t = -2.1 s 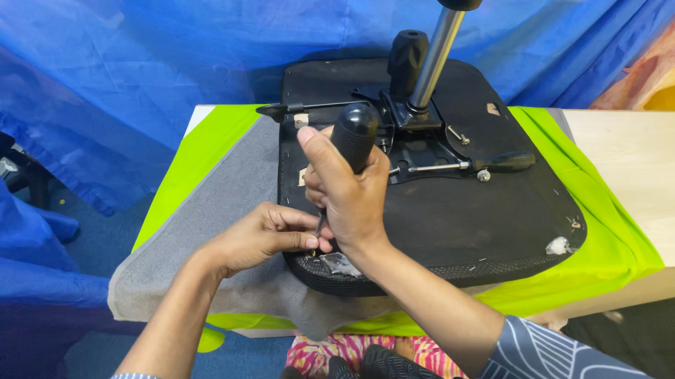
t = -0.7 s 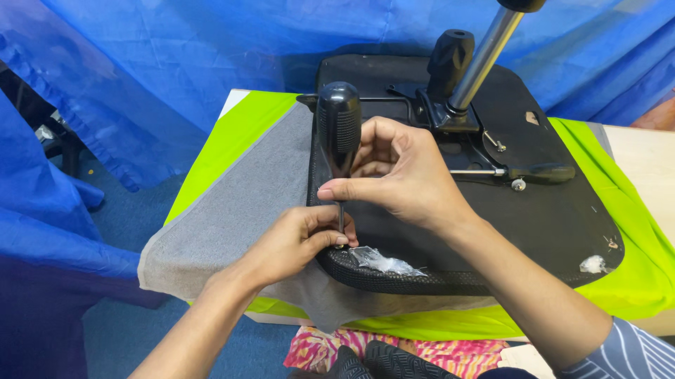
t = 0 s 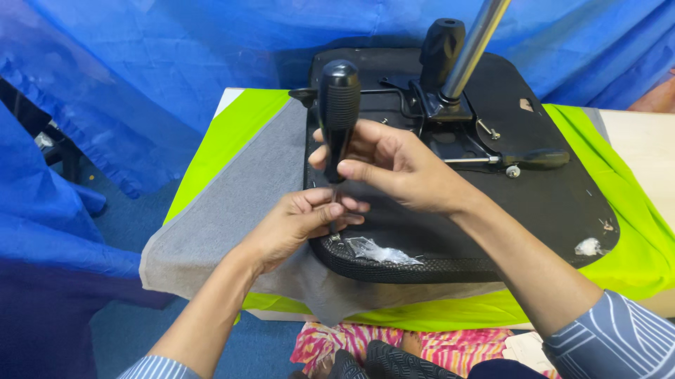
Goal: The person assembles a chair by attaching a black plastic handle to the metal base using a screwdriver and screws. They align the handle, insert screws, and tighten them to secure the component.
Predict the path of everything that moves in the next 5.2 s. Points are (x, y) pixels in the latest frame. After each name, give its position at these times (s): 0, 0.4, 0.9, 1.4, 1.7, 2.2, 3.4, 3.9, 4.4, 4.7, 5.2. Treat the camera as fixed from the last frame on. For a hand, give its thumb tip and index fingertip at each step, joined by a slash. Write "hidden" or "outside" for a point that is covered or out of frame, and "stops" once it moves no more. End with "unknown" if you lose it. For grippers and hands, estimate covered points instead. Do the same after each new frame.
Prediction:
large black-handled screwdriver: (336, 137) (341, 150) (320, 151) (333, 152) (342, 161) (357, 157) (352, 153) (346, 160) (333, 162) stops
left hand: (340, 206)/(356, 205) (343, 224)/(361, 217) (317, 192)/(356, 195) (341, 213)/(349, 179) (346, 218)/(357, 169) (338, 201)/(347, 149) (347, 215)/(350, 176) (336, 217)/(356, 181) (333, 214)/(354, 185) (334, 228)/(360, 180) (335, 222)/(358, 180)
right hand: (345, 171)/(321, 136) (341, 192)/(335, 161) (340, 179)/(313, 149) (334, 189)/(321, 152) (329, 200)/(330, 129) (345, 189)/(334, 127) (339, 190)/(339, 134) (334, 200)/(325, 144) (325, 193)/(315, 140) (333, 198)/(316, 152) (329, 205)/(327, 172)

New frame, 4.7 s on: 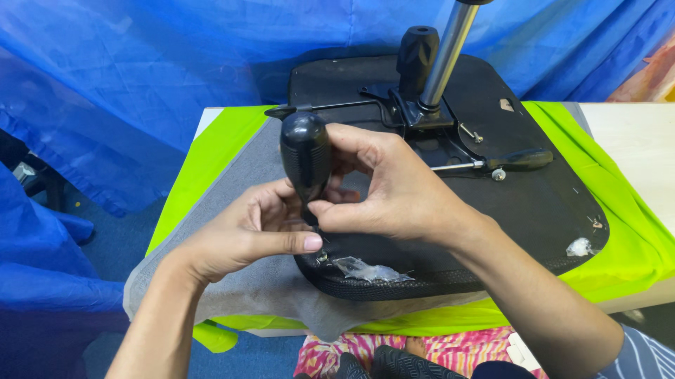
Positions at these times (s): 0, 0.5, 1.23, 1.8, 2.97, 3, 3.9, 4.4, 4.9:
large black-handled screwdriver: (308, 176) (310, 178) (296, 180) (318, 185) (331, 192) (326, 191) (329, 186) (336, 188) (331, 185)
silver screw: (322, 258) (322, 257) (323, 254) (322, 257) (298, 242) (299, 241) (277, 238) (273, 246) (272, 249)
left hand: (318, 246)/(342, 192) (319, 238)/(340, 192) (306, 235)/(316, 195) (299, 221)/(326, 208) (306, 231)/(326, 224) (303, 232)/(317, 217) (300, 218)/(310, 204) (313, 217)/(327, 224) (291, 226)/(342, 231)
right hand: (314, 217)/(292, 169) (310, 225)/(305, 189) (313, 240)/(306, 176) (325, 228)/(315, 180) (309, 231)/(303, 181) (306, 231)/(299, 180) (301, 223)/(296, 197) (297, 220)/(308, 178) (296, 220)/(312, 210)

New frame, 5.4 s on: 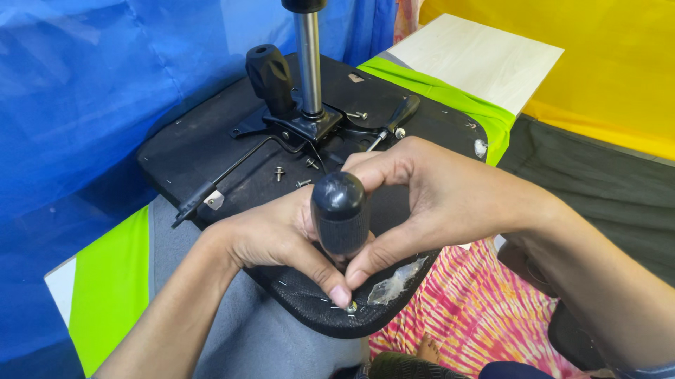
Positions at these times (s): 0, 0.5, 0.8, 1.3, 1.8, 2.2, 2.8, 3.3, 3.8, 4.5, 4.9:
large black-handled screwdriver: (342, 230) (330, 218) (333, 215) (345, 206) (346, 210) (341, 206) (312, 229) (297, 221) (299, 236) (311, 223) (332, 227)
silver screw: (351, 306) (349, 301) (349, 298) (352, 296) (353, 298) (349, 298) (348, 295) (343, 296) (353, 290) (349, 298) (349, 310)
left hand: (340, 306)/(358, 263) (325, 275)/(364, 223) (322, 277)/(364, 224) (330, 257)/(374, 188) (329, 269)/(374, 226) (328, 271)/(372, 215) (308, 285)/(370, 205) (303, 279)/(385, 209) (303, 275)/(353, 232) (319, 291)/(348, 257) (332, 292)/(360, 244)
right hand: (356, 284)/(323, 240) (350, 265)/(309, 217) (346, 264)/(325, 215) (354, 264)/(312, 188) (354, 265)/(347, 221) (345, 260)/(320, 200) (336, 270)/(308, 200) (324, 236)/(295, 187) (333, 269)/(296, 213) (336, 266)/(293, 219) (351, 274)/(300, 228)

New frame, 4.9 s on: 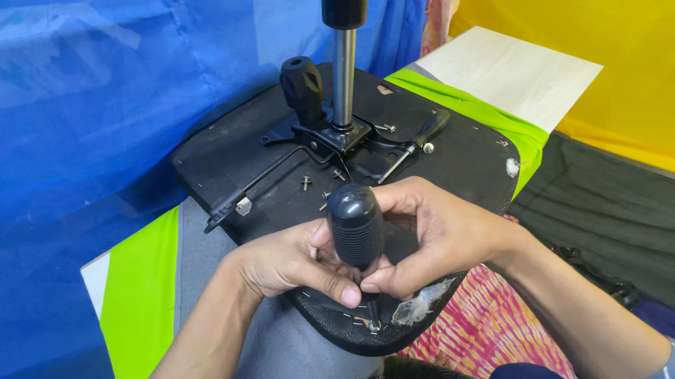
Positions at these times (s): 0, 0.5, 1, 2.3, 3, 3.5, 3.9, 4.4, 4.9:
large black-handled screwdriver: (360, 241) (352, 234) (381, 222) (360, 228) (351, 238) (359, 224) (358, 218) (360, 220) (363, 226)
silver screw: (374, 325) (375, 331) (369, 326) (372, 331) (370, 335) stops
left hand: (357, 305)/(385, 259) (376, 316)/(390, 267) (379, 283)/(394, 211) (363, 287)/(374, 246) (356, 310)/(380, 265) (360, 284)/(378, 261) (359, 293)/(386, 253) (349, 289)/(378, 253) (351, 276)/(382, 244)
right hand: (378, 290)/(328, 241) (364, 283)/(333, 250) (399, 264)/(344, 230) (381, 264)/(332, 220) (371, 295)/(318, 237) (383, 263)/(324, 207) (373, 267)/(322, 182) (359, 278)/(312, 180) (367, 290)/(322, 212)

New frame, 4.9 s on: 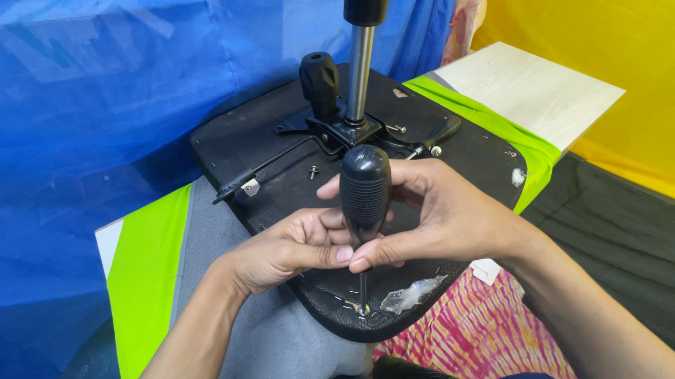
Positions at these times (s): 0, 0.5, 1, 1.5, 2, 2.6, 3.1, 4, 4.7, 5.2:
large black-handled screwdriver: (365, 211) (360, 207) (376, 218) (362, 223) (384, 216) (338, 224) (367, 214) (378, 251) (367, 230) (377, 215)
left hand: (349, 256)/(381, 233) (356, 334)/(389, 305) (371, 328)/(375, 292) (375, 327)/(368, 295) (357, 326)/(359, 310) (356, 325)/(374, 312) (358, 322)/(363, 305) (349, 312)/(359, 287) (348, 317)/(353, 309) (363, 321)/(364, 307)
right hand: (361, 266)/(328, 194) (365, 251)/(318, 165) (384, 265)/(333, 195) (378, 268)/(340, 215) (371, 280)/(329, 204) (352, 282)/(332, 244) (352, 268)/(329, 222) (361, 296)/(356, 261) (344, 280)/(344, 236) (352, 263)/(362, 186)

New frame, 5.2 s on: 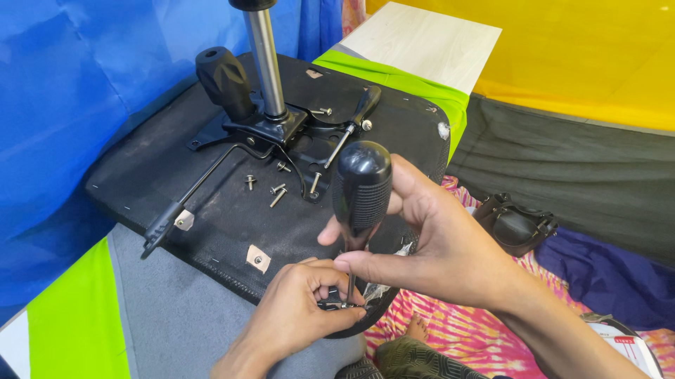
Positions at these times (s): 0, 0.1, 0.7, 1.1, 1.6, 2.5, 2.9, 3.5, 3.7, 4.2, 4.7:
large black-handled screwdriver: (360, 208) (358, 214) (365, 204) (348, 197) (361, 212) (349, 207) (343, 219) (335, 216) (359, 169) (454, 76) (371, 97)
silver screw: (348, 305) (348, 303) (347, 302) (346, 305) (344, 309) (340, 304) (346, 297) (341, 282) (339, 276) hidden hidden
left hand: (362, 316)/(357, 302) (361, 314)/(353, 298) (357, 319)/(352, 299) (360, 325)/(352, 300) (347, 321)/(360, 302) (361, 318)/(346, 300) (350, 309)/(359, 295) (364, 302)/(351, 279) (352, 280)/(345, 264) (325, 214)/(321, 204) (333, 183)/(320, 160)
right hand: (346, 266)/(334, 181) (347, 269)/(328, 202) (348, 269)/(325, 204) (353, 255)/(329, 202) (345, 276)/(318, 208) (342, 274)/(305, 207) (346, 274)/(313, 182) (349, 267)/(319, 230) (362, 225)/(331, 177) (431, 94)/(436, 74) (372, 120)/(370, 110)

